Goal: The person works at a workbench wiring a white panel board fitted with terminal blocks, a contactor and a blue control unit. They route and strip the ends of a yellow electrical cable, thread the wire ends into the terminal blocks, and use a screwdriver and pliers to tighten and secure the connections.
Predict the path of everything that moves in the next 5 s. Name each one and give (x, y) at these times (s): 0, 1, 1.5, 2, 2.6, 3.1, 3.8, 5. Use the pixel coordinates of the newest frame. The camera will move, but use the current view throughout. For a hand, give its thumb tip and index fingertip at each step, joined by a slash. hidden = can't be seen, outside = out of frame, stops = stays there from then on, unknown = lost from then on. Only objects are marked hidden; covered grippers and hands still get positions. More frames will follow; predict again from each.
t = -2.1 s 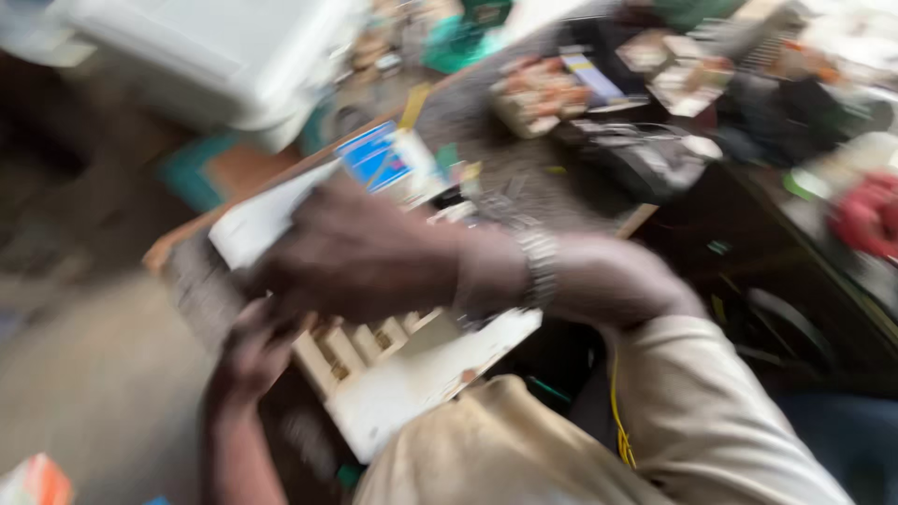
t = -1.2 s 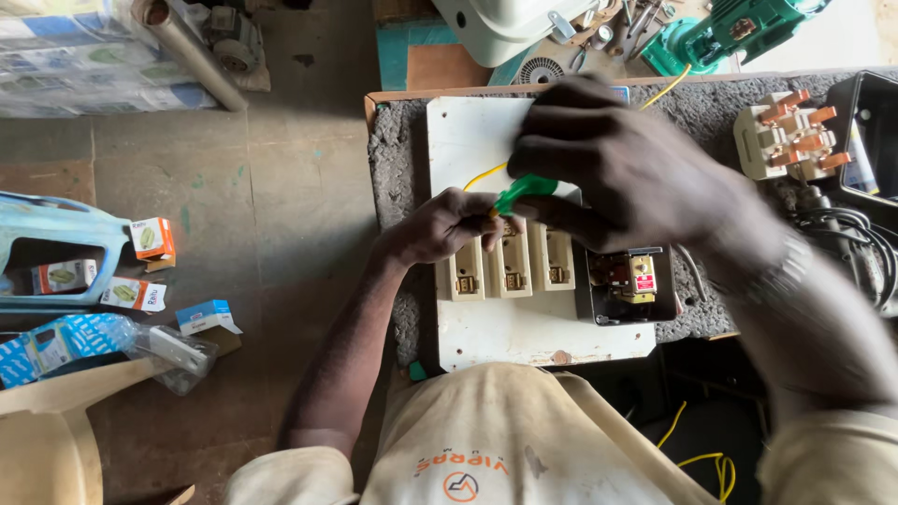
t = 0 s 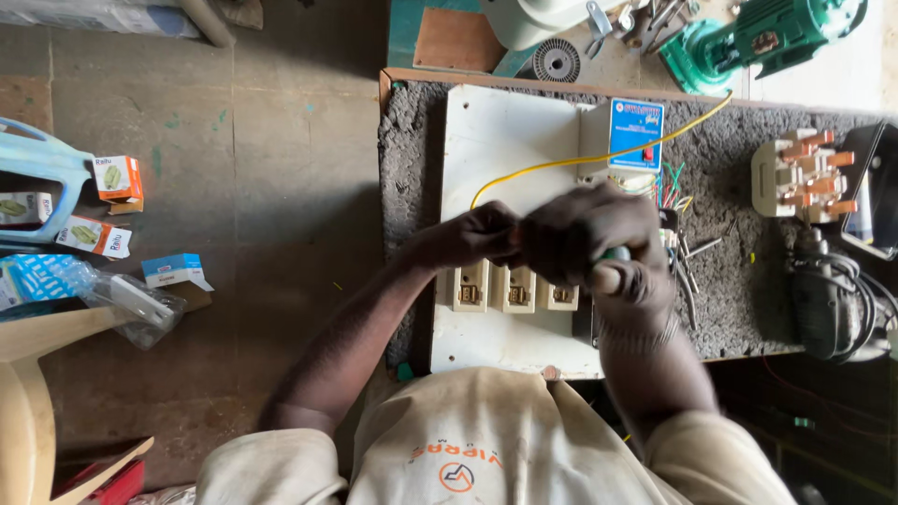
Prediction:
green and yellow screwdriver: (603, 255) (601, 245) (576, 222) (580, 202) (584, 211) (550, 224) (548, 237) (554, 244)
short yellow wire: (596, 159) (600, 157) (629, 161) (532, 174) (538, 173) (611, 165) (607, 166) (575, 168)
left hand: (516, 243)/(517, 263) (518, 236)/(519, 258) (511, 240)/(519, 246) (506, 226)/(526, 215) (513, 231)/(520, 219) (508, 239)/(517, 236) (516, 250)/(533, 244) (470, 184)/(468, 189)
right hand: (606, 287)/(590, 290) (644, 261)/(603, 269) (584, 200)/(570, 223) (654, 176)/(608, 192) (635, 235)/(616, 236) (663, 204)/(614, 212) (721, 236)/(637, 268) (739, 261)/(640, 286)

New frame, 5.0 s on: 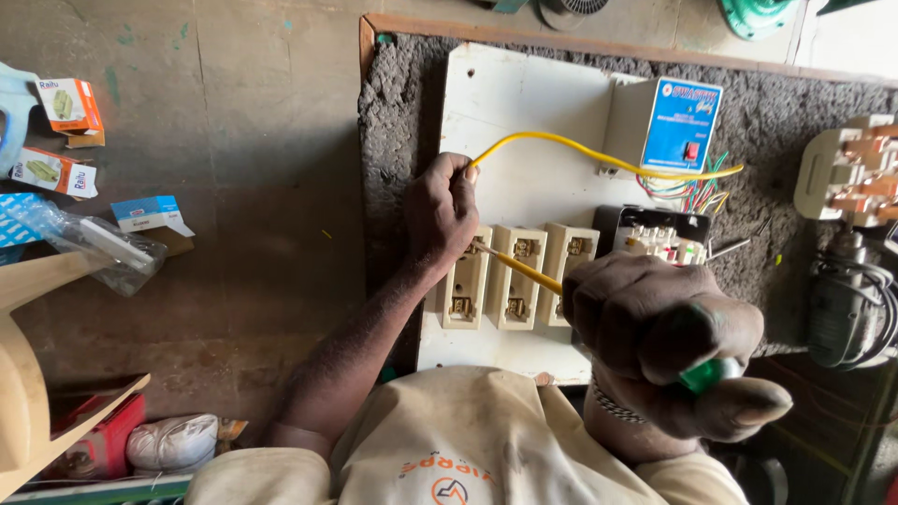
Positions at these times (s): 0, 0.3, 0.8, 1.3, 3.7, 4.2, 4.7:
green and yellow screwdriver: (565, 289) (570, 289) (579, 335) (471, 320) (723, 253) stops
short yellow wire: (596, 154) (463, 51) outside outside hidden hidden hidden
left hand: (470, 164)/(468, 170) (454, 158)/(456, 167) (447, 115)/(451, 124) (432, 104)/(431, 109) unknown
right hand: (812, 398)/(666, 367) (793, 369)/(657, 336) (551, 377)/(554, 301) (371, 346)/(367, 316) (606, 482)/(623, 499) (587, 462)/(586, 471) outside

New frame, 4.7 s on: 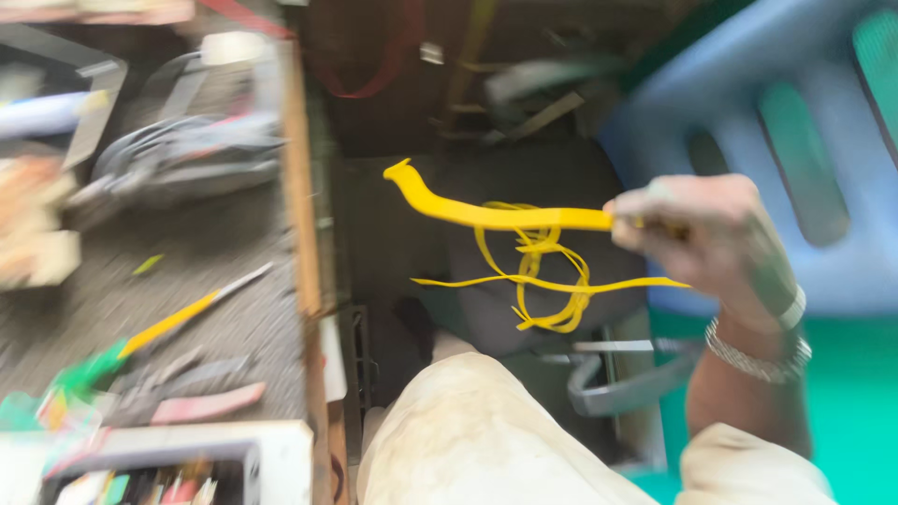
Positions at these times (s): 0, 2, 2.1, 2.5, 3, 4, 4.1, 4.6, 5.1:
long yellow wire: (617, 220) outside outside outside outside outside outside outside outside
left hand: outside/(152, 476) outside outside outside outside outside outside outside outside

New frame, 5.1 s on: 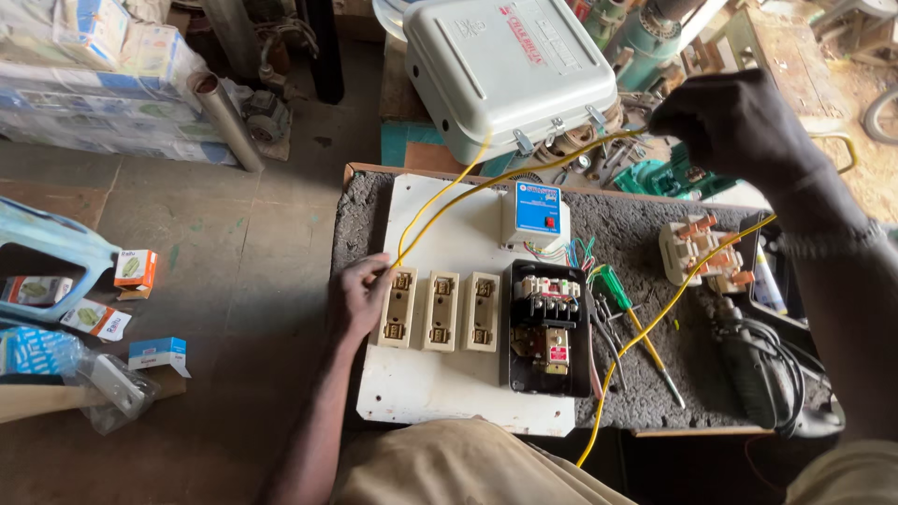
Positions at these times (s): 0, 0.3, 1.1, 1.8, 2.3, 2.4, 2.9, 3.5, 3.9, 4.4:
short yellow wire: (442, 192) (466, 187) stops
long yellow wire: (659, 129) (674, 247) (580, 273) (585, 271) (565, 311) (565, 312) (565, 313) (574, 324) (612, 348) (615, 254)
left hand: (397, 267)/(391, 258) (439, 282)/(442, 244) (424, 276)/(418, 274) (413, 297)/(406, 296) (413, 305)/(405, 306) (412, 308)/(404, 308) (413, 309)/(406, 309) (375, 342)/(368, 338) (488, 386)/(484, 369) (421, 288)/(424, 294)
right hand: (659, 126)/(654, 123) (542, 280)/(528, 257) (589, 267)/(600, 270) (608, 274)/(598, 258) (576, 298)/(572, 287) (576, 299)/(572, 288) (578, 300)/(571, 284) (586, 313)/(603, 262) (500, 399)/(509, 356) (626, 278)/(630, 270)

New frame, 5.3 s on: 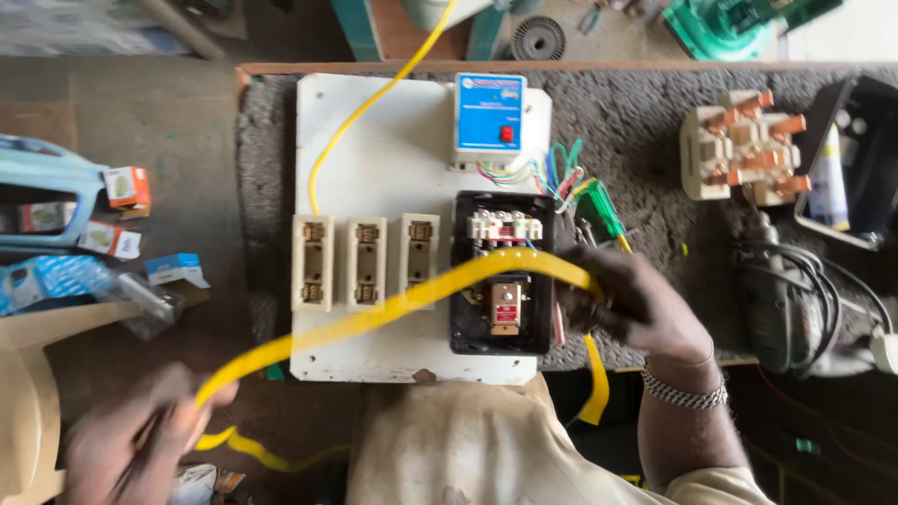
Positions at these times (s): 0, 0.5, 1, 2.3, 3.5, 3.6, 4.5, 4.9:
long yellow wire: (449, 283) (216, 387) (338, 373) (616, 367) stops
long looped yellow wire: hidden hidden hidden (587, 504) outside outside outside outside
left hand: (171, 413)/(192, 395) (272, 477)/(275, 461) (350, 450)/(359, 435) (465, 419)/(462, 413) (475, 379)/(460, 367) (497, 380)/(491, 371) (510, 404)/(510, 399) (530, 425)/(529, 416)
right hand: (577, 303)/(554, 262) (461, 429)/(428, 396) (412, 484)/(381, 452) outside outside outside outside outside

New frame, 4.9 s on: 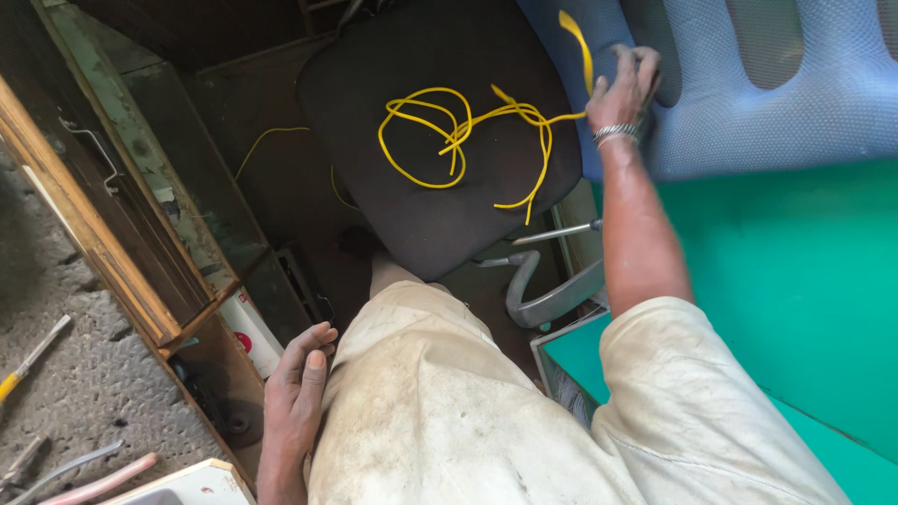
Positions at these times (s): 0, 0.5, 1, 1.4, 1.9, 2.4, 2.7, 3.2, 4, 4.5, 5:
short yellow wire: (544, 151) (539, 155) (595, 90) (605, 61) (330, 258) (264, 301) (265, 268) (284, 243) (252, 275) (259, 277) (328, 167)
short yellow wire: (546, 163) (546, 163) (546, 163) (546, 163) (546, 163) (546, 163) (560, 123) (575, 66) (334, 301) (336, 291) (699, 62)
left hand: (321, 351)/(325, 328) (328, 358)/(323, 335) (338, 344)/(331, 319) (342, 344)/(335, 318) (296, 328)/(308, 314) (234, 393)/(221, 383) (236, 391)/(229, 377) (270, 359)/(272, 342) (223, 362)/(215, 343) (229, 360)/(227, 356) (288, 251)/(301, 240)
right hand: (593, 73)/(609, 45) (504, 189)/(528, 185) (591, 147)/(587, 147) (606, 159)/(598, 153) (440, 265)/(424, 267) (521, 161)/(537, 154) (580, 135)/(573, 139) (629, 138)/(602, 140) (429, 234)/(440, 223) (449, 225)/(453, 216) (710, 78)/(642, 119)

